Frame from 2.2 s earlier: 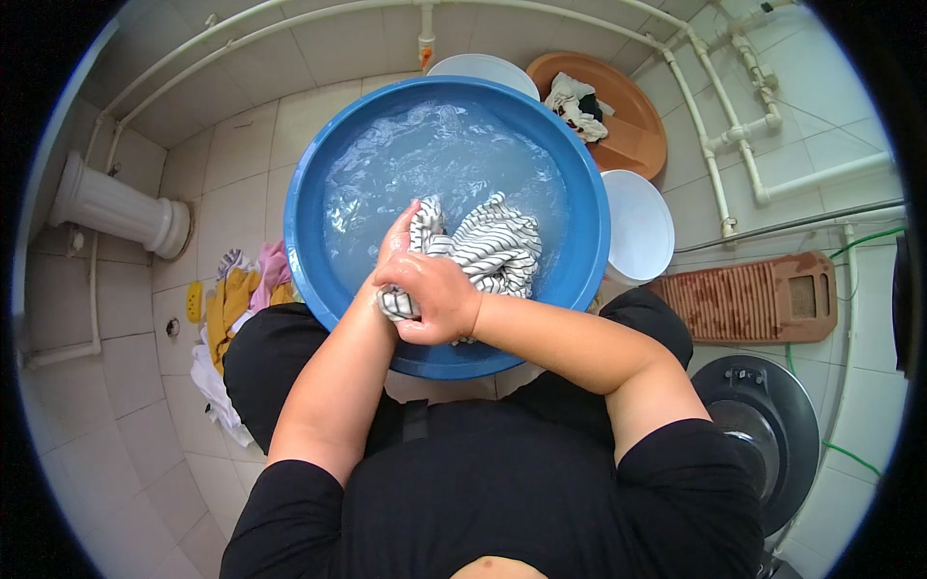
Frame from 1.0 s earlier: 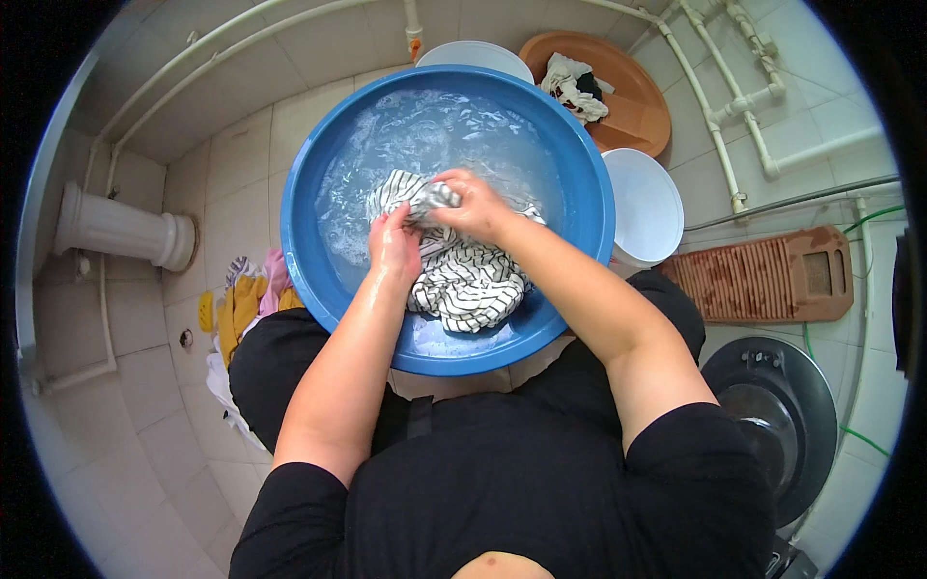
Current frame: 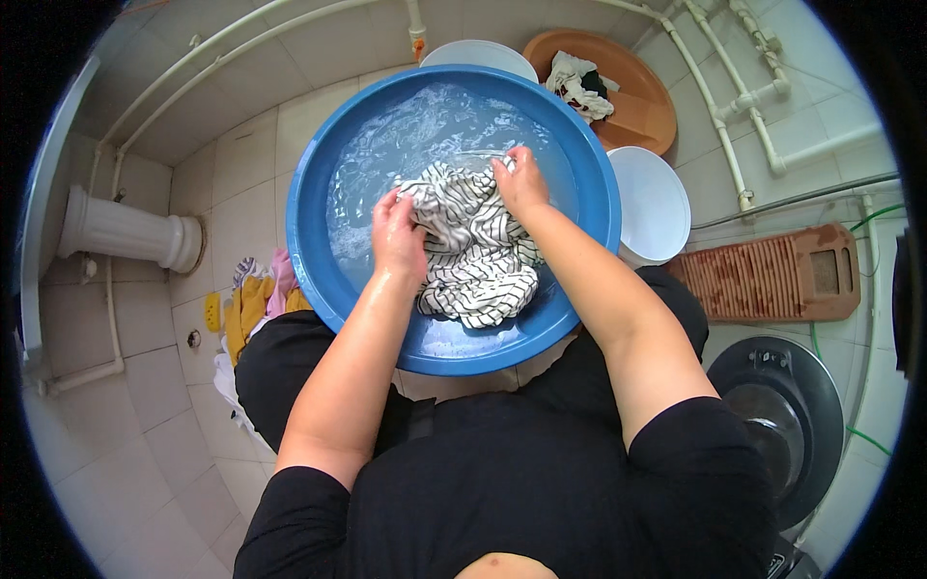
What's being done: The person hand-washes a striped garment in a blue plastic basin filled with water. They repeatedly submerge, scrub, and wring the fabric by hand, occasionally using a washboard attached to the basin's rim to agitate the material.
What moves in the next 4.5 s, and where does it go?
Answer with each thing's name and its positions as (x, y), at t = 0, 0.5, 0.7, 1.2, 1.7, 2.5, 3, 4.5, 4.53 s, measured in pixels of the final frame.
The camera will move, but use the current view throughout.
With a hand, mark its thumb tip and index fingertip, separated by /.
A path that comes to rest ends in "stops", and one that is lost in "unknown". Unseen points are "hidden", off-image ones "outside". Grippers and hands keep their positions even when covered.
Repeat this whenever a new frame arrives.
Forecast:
black and white striped garment: (469, 243) (470, 264) (469, 239) (467, 253) (482, 265) (474, 245) (475, 239) (483, 228) (488, 227)
left hand: (403, 199)/(406, 192) (398, 193)/(423, 192) (407, 193)/(442, 199) (414, 190)/(426, 189) (459, 248)/(457, 216) (401, 188)/(423, 189) (406, 189)/(435, 192) (404, 197)/(420, 193) (407, 196)/(424, 195)
right hand: (483, 164)/(504, 161) (430, 216)/(435, 196) (397, 311)/(397, 290) (458, 176)/(469, 180) (443, 213)/(450, 199) (496, 212)/(516, 183) (398, 304)/(396, 278) (396, 293)/(397, 262) (403, 275)/(408, 247)

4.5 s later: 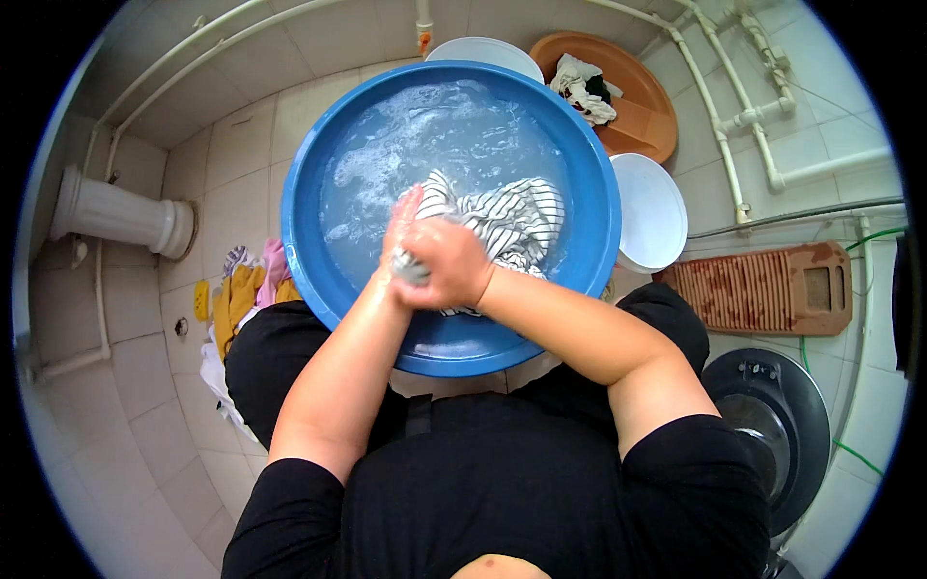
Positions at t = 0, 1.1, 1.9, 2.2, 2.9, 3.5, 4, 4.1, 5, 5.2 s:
black and white striped garment: (490, 227) (485, 252) (473, 246) (472, 230) (477, 242) (463, 264) (464, 258) (478, 246) (461, 248) (468, 231)
left hand: (408, 191)/(425, 191) (456, 199)/(447, 212) (410, 182)/(427, 191) (406, 177)/(451, 186) (416, 186)/(456, 188) (401, 181)/(430, 187) (431, 190)/(455, 196) (416, 191)/(442, 198) (396, 181)/(427, 179) (394, 185)/(431, 184)
right hand: (402, 272)/(408, 244) (486, 189)/(506, 179) (471, 191)/(472, 177) (400, 293)/(402, 271) (490, 160)/(513, 158) (431, 207)/(435, 182) (441, 198)/(452, 192) (418, 228)/(428, 215) (455, 189)/(465, 167) (395, 274)/(389, 241)

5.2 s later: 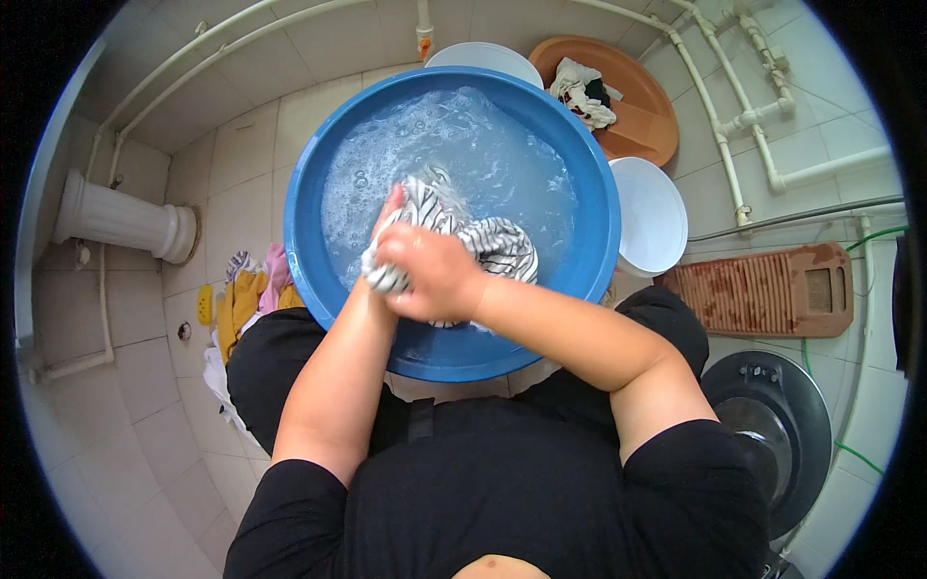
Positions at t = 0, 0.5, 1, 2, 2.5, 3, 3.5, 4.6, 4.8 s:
black and white striped garment: (466, 237) (477, 245) (464, 247) (470, 247) (464, 247) (448, 250) (437, 236) (462, 248) (463, 254)
left hand: (392, 192)/(429, 191) (401, 211)/(426, 205) (425, 190)/(431, 210) (384, 186)/(424, 191) (397, 195)/(423, 210) (356, 173)/(394, 168) (388, 185)/(433, 187) (409, 205)/(426, 198) (406, 194)/(428, 188)
right hand: (394, 282)/(387, 249) (402, 237)/(414, 216) (482, 194)/(505, 186) (389, 264)/(399, 243) (390, 245)/(411, 244) (478, 212)/(491, 196) (390, 269)/(387, 247) (486, 208)/(512, 193) (461, 200)/(468, 174)

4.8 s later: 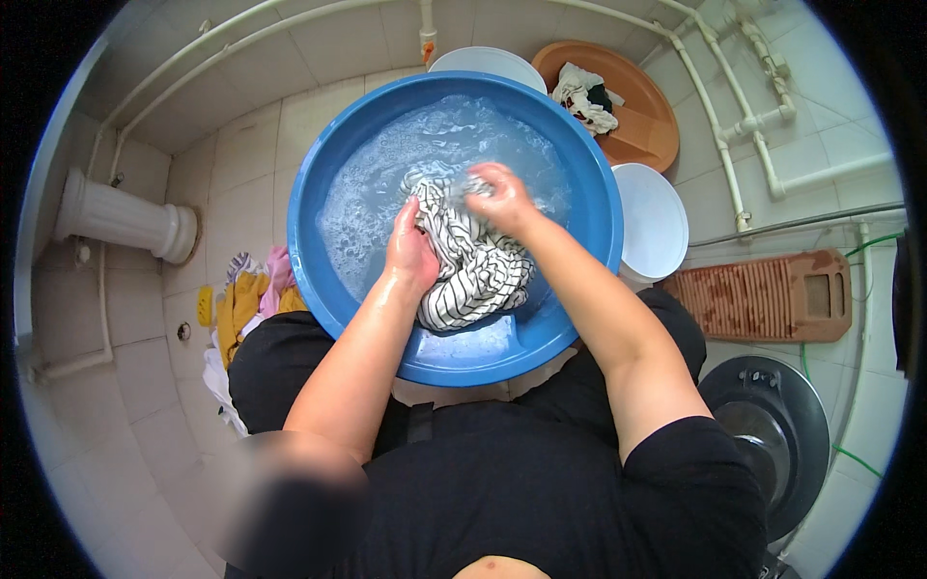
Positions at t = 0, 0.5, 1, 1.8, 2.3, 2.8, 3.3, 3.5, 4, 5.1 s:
black and white striped garment: (466, 258) (457, 284) (470, 260) (458, 248) (463, 269) (467, 236) (466, 262) (461, 237) (473, 236) (521, 184)
left hand: (411, 197)/(433, 191) (425, 205)/(448, 206) (429, 193)/(437, 189) (392, 185)/(420, 182) (417, 203)/(439, 206) (421, 191)/(402, 182) (401, 184)/(428, 189) (410, 189)/(441, 192) (418, 204)/(440, 209) (480, 279)/(454, 210)
right hand: (466, 204)/(473, 178) (428, 228)/(437, 221) (478, 178)/(488, 171) (408, 271)/(396, 238) (423, 218)/(432, 220) (501, 182)/(519, 166) (437, 230)/(432, 202) (398, 306)/(389, 279) (412, 248)/(425, 243) (603, 167)/(610, 130)

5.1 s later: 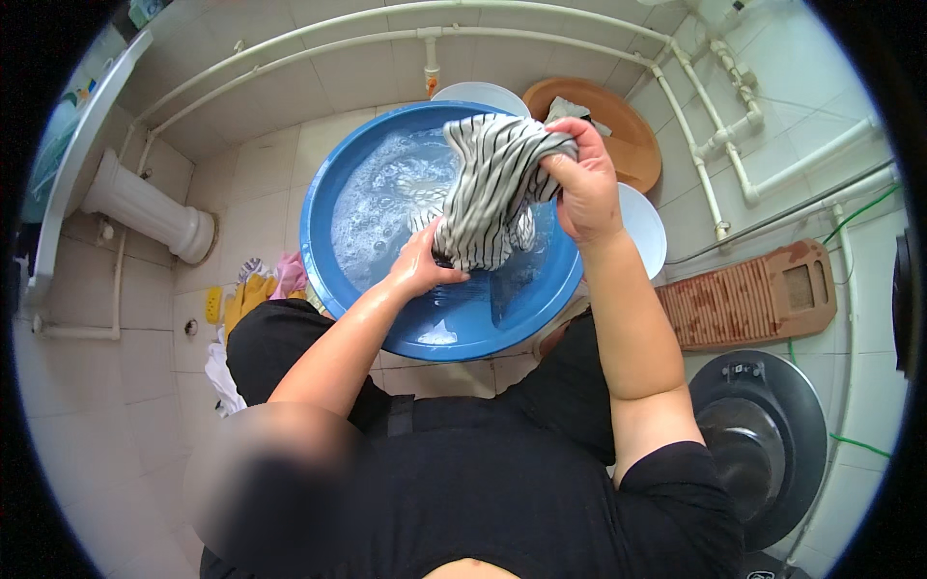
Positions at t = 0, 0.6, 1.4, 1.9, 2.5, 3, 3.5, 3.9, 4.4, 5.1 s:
black and white striped garment: (490, 185) (441, 165) (451, 192) (443, 199) (447, 198) (426, 205) (435, 200) (436, 198) (446, 189) (439, 195)
left hand: (462, 276)/(441, 217) (303, 102)/(325, 91) (426, 247)/(424, 223) (457, 263)/(454, 267) (441, 268)/(434, 252) (413, 210)/(427, 215) (444, 214)/(462, 224) (390, 195)/(384, 193) (449, 226)/(457, 239) (410, 221)/(409, 218)
right hand: (543, 157)/(546, 128) (537, 155)/(539, 137) (493, 239)/(491, 208) (466, 227)/(467, 224) (500, 241)/(516, 232) (400, 271)/(414, 254) (446, 208)/(461, 218) (465, 217)/(480, 217) (490, 238)/(500, 225) (483, 238)/(498, 237)

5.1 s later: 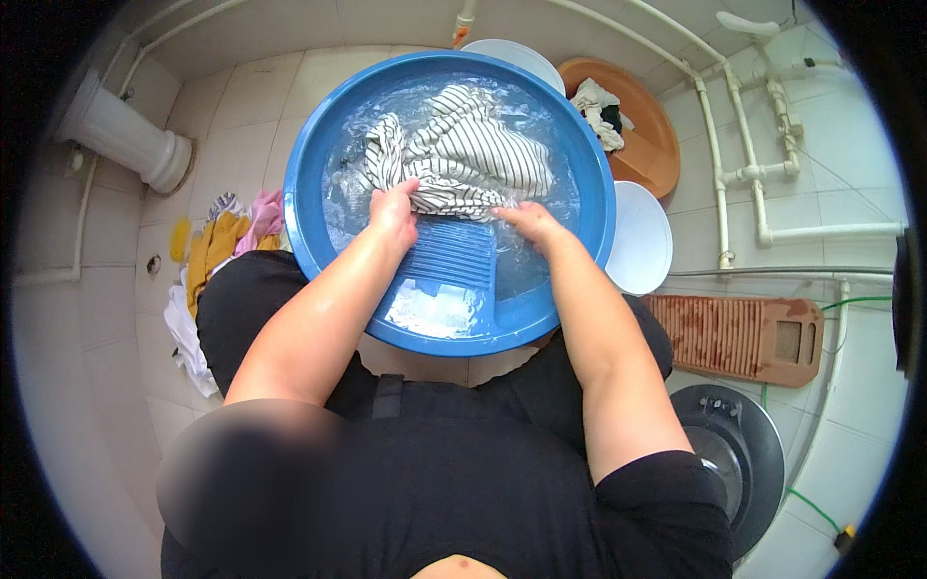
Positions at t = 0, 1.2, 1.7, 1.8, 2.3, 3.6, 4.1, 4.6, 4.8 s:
left hand: (419, 179)/(417, 174) (432, 172)/(452, 175) (426, 163)/(465, 175) (423, 167)/(459, 171) (441, 188)/(463, 194) (408, 186)/(444, 179) (421, 178)/(415, 183) (417, 160)/(449, 170) (432, 180)/(455, 179)
right hand: (497, 214)/(509, 214) (511, 174)/(516, 194) (400, 227)/(412, 225) (388, 255)/(404, 250) (434, 200)/(443, 212) (423, 207)/(434, 211) (488, 215)/(508, 204) (401, 251)/(397, 243) (438, 208)/(450, 198)

